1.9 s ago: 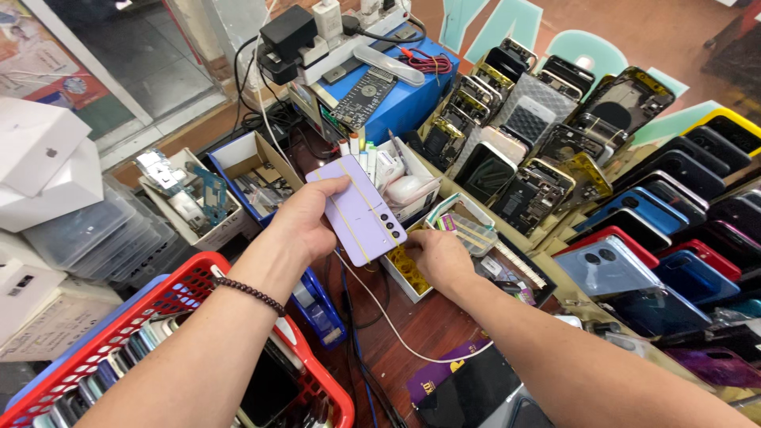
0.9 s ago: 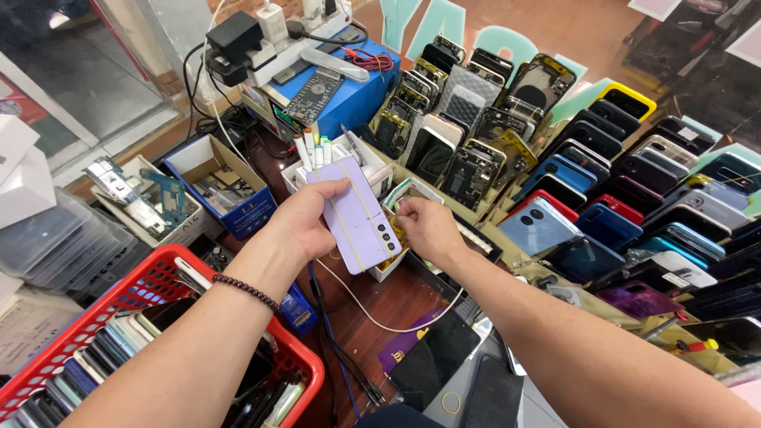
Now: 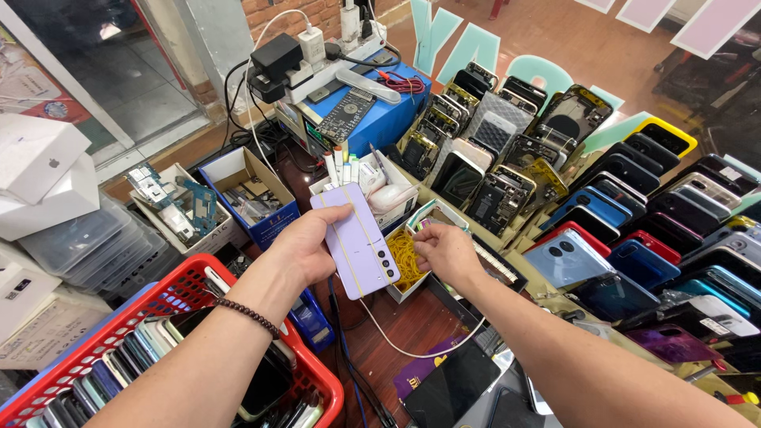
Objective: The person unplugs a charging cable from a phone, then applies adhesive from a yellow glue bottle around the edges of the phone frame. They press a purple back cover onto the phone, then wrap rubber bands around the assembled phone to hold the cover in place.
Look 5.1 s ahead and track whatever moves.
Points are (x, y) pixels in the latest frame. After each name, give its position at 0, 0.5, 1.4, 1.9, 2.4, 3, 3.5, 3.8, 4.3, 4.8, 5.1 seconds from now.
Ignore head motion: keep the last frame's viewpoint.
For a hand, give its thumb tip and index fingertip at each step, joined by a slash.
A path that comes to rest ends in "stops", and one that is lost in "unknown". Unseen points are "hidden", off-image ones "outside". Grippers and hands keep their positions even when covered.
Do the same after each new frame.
purple phone: (356, 240) (391, 240) (363, 167) (367, 185) (343, 199) (348, 215) (387, 237) (409, 254) (407, 258) (410, 260) (401, 231)
yellow rubber band: (413, 241) (402, 167) (363, 165) (366, 183) (345, 197) (349, 212) hidden hidden hidden hidden hidden
yellow rubber band: hidden hidden hidden hidden hidden (407, 255) (435, 204) (434, 186) (430, 194) (431, 195) (415, 184)
left hand: (350, 205)/(360, 202) (398, 202)/(404, 184) (330, 135)/(340, 127) (332, 147)/(355, 140) (331, 177)/(341, 166) (336, 192)/(346, 184) (387, 208)/(399, 197) (426, 226)/(428, 190) (428, 234)/(437, 178) (433, 231)/(447, 197) (406, 189)/(408, 180)
right hand: (417, 243)/(416, 243) (412, 160)/(409, 166) (383, 257)/(388, 245) (411, 210)/(404, 198) (403, 274)/(397, 260) (411, 259)/(410, 256) (444, 192)/(442, 194) (445, 188)/(448, 189) (443, 188)/(442, 191) (449, 191)/(449, 195) (431, 196)/(432, 198)

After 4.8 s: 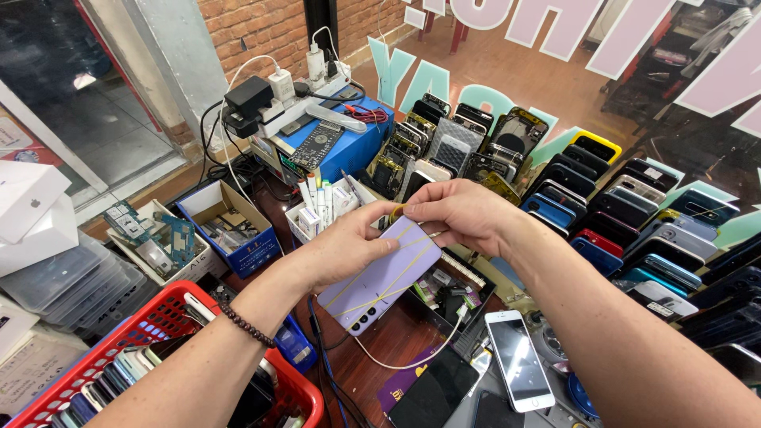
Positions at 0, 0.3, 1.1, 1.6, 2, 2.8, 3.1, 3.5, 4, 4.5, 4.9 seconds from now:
purple phone: (379, 275) (371, 250) (369, 209) (388, 220) (387, 201) (403, 203) (399, 203) (406, 209) (407, 196) (404, 202) (404, 211)
yellow rubber band: (394, 214) (379, 205) (370, 206) hidden hidden hidden hidden hidden hidden hidden hidden
left hand: (397, 246)/(409, 215) (373, 210)/(375, 202) (343, 186)/(357, 172) (366, 182)/(382, 176) (370, 207)/(383, 203) (365, 180)/(399, 192) (386, 194)/(396, 199) (397, 203)/(392, 203) (402, 206)/(399, 194) (394, 204)/(394, 193) (396, 206)/(393, 200)
right hand: (410, 209)/(411, 213) (393, 214)/(394, 216) (414, 221)/(400, 221) (406, 194)/(399, 207) (428, 171)/(405, 196) (422, 211)/(404, 216) (419, 212)/(402, 217) (414, 219)/(395, 223) (415, 210)/(399, 206) (409, 198)/(423, 161) (414, 200)/(421, 176)

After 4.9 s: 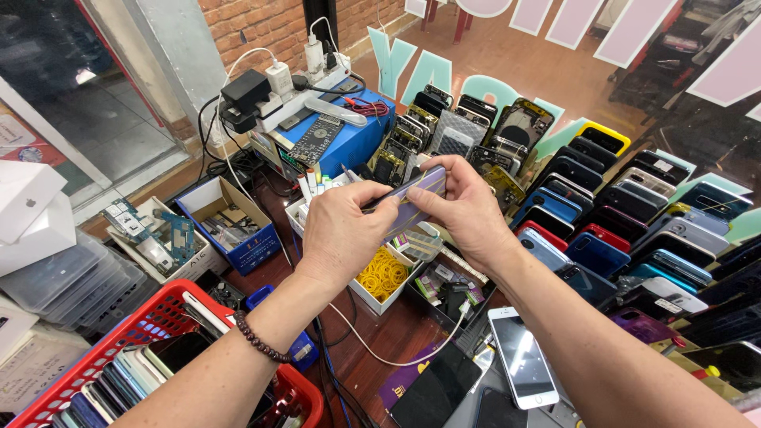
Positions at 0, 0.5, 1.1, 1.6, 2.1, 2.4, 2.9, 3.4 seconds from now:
purple phone: (404, 204) (384, 241) (334, 228) (337, 242) (337, 246) (332, 255) (341, 256) (343, 266)
yellow rubber band: hidden hidden hidden hidden (387, 257) (390, 259) (395, 248) (396, 241)
left hand: (395, 199)/(392, 193) (385, 215)/(387, 220) (321, 206)/(328, 211) (321, 218)/(341, 228) (332, 216)/(341, 219) (331, 219)/(339, 224) (343, 218)/(350, 222) (350, 227)/(357, 226)
right hand: (414, 193)/(421, 169) (408, 202)/(403, 187) (386, 245)/(383, 242) (388, 272)/(389, 268) (393, 262)/(390, 260) (394, 256)/(396, 259) (399, 244)/(403, 248) (398, 232)/(398, 237)

